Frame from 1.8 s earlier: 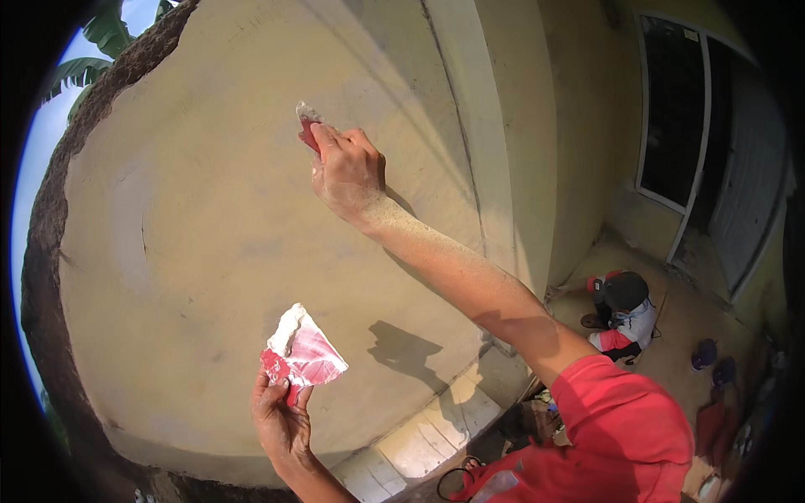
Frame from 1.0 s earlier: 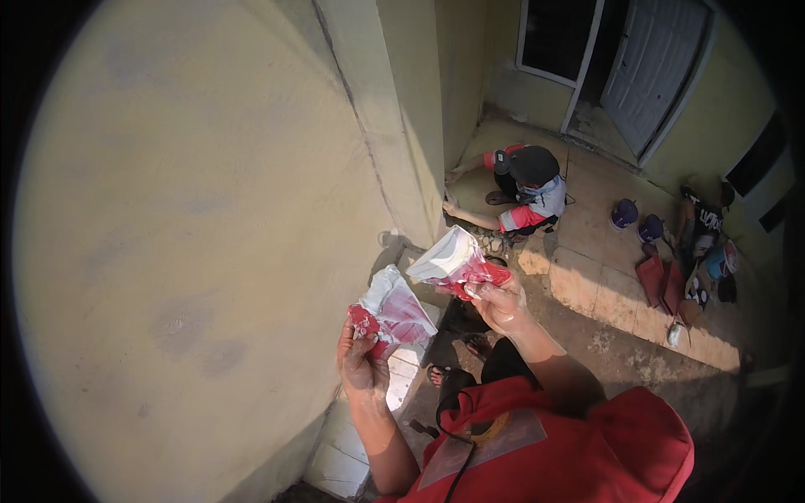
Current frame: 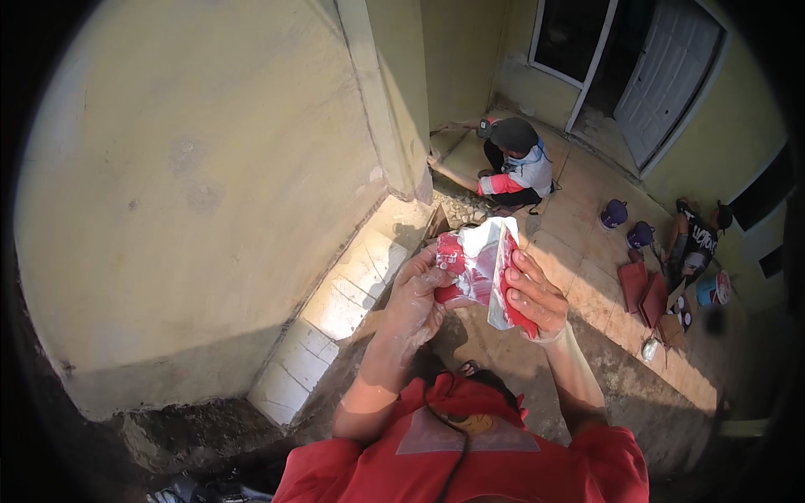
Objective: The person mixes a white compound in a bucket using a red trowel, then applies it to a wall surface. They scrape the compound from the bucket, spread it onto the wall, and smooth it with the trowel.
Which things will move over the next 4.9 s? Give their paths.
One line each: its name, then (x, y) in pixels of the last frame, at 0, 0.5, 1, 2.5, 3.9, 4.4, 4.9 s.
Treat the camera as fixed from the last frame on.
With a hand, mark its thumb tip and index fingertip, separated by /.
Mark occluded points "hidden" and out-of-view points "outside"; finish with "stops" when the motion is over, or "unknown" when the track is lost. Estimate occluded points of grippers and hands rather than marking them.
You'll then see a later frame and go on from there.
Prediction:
red plastic putty scraper: (468, 267) (501, 302) (435, 307) (424, 314) (448, 301) (437, 295) (432, 292)
red plastic putty scraper: (509, 279) (549, 319) (532, 305) (484, 312) (480, 336) (480, 331) (485, 330)
left hand: (451, 275)/(461, 242) (473, 310)/(480, 275) (417, 323)/(412, 292) (404, 318)/(410, 287) (441, 314)/(440, 290) (425, 308)/(419, 285) (418, 304)/(412, 281)
right hand: (504, 309)/(505, 295) (544, 332)/(543, 315) (540, 325)/(539, 304) (488, 320)/(494, 309) (491, 338)/(491, 328) (492, 337)/(492, 320) (496, 339)/(493, 318)

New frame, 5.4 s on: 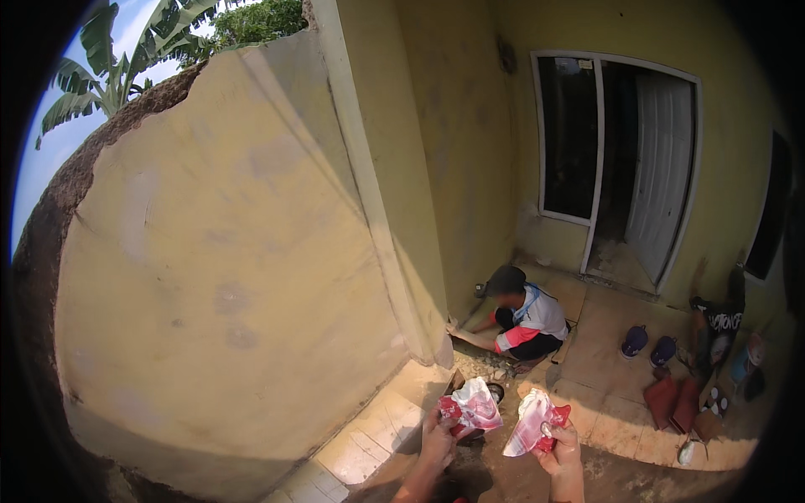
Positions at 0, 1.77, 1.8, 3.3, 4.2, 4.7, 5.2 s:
red plastic putty scraper: (472, 409) (470, 462) (472, 465) (447, 167) (404, 222) (411, 226) (395, 235)
red plastic putty scraper: (536, 424) (468, 142) (471, 155) outside (452, 130) (463, 147) outside
left hand: (456, 418)/(450, 398) (457, 478)/(438, 459) (457, 480)/(438, 461) (424, 192)/(406, 166) (388, 235)/(370, 225) (394, 238)/(377, 231) (372, 250)/(360, 240)
right hand: (545, 425)/(543, 409) (458, 178)/(447, 135) (462, 194)/(450, 153) outside (462, 155)/(442, 129) (471, 174)/(455, 149) outside

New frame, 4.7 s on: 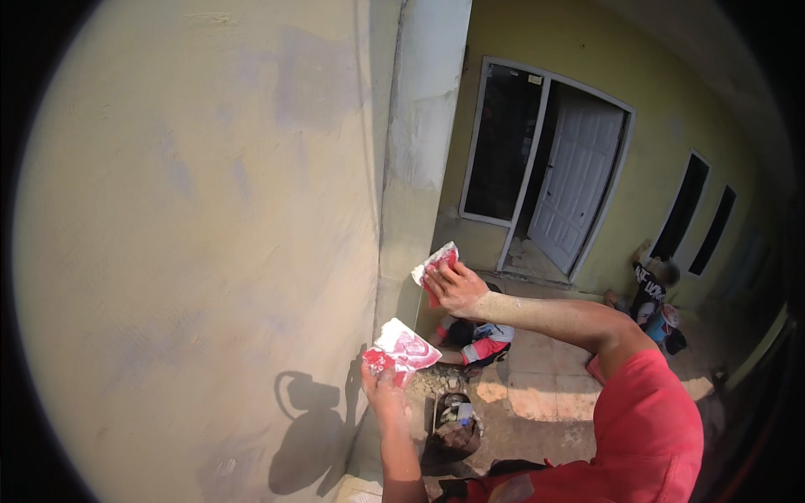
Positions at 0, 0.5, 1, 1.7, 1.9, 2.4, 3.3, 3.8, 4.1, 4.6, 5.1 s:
red plastic putty scraper: (400, 352) (389, 363) (377, 371) (548, 374) (578, 374) (633, 377) (674, 321) (705, 333) (719, 340) (730, 336) (745, 323)
red plastic putty scraper: (435, 269) (374, 42) (453, 366) (595, 401) (618, 402) (657, 396) (684, 345) (702, 347) (716, 354) (726, 357) (741, 342)
left hand: (391, 370)/(369, 354) (378, 384)/(359, 366) (372, 390)/(347, 371) (536, 377)/(532, 359) (567, 379)/(560, 362) (629, 379)/(617, 367) (672, 318)/(666, 313) (701, 337)/(703, 326) (717, 343)/(717, 335) (729, 336)/(728, 333) (745, 321)/(742, 322)
right hand: (443, 296)/(428, 273) (393, 42)/(389, 31) (461, 374)/(452, 360) (616, 389)/(613, 386) (642, 389)/(638, 388) (681, 379)/(678, 380) (705, 322)/(699, 312) (718, 326)/(718, 320) (729, 334)/(729, 331) (741, 338)/(738, 337) (753, 324)/(752, 322)

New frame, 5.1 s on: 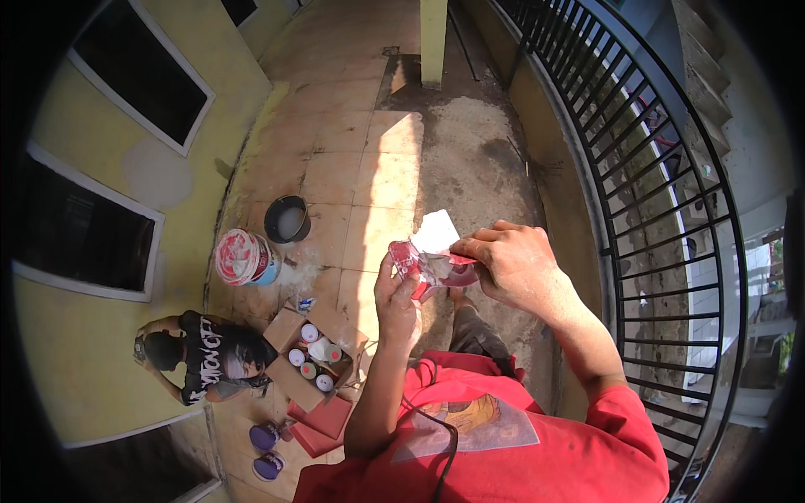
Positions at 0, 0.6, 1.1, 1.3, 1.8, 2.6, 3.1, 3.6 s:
red plastic putty scraper: (428, 260) (335, 124) (247, 196) (250, 244) (254, 281) (249, 272) stops
red plastic putty scraper: (460, 258) (363, 99) (265, 167) (259, 219) (264, 249) stops
left hand: (422, 273)/(407, 243) (330, 138)/(313, 134) (247, 207)/(237, 214) (251, 249)/(244, 259) (256, 284)/(255, 290) (249, 277)/(246, 280) (241, 277)/(240, 284) (244, 271)/(243, 278)
right hand: (479, 263)/(462, 245) (341, 78)/(327, 79) (235, 149)/(236, 153) (238, 207)/(236, 210) (249, 244)/(247, 251) (245, 242)/(241, 245) (294, 221)/(298, 222) (280, 217)/(283, 223)

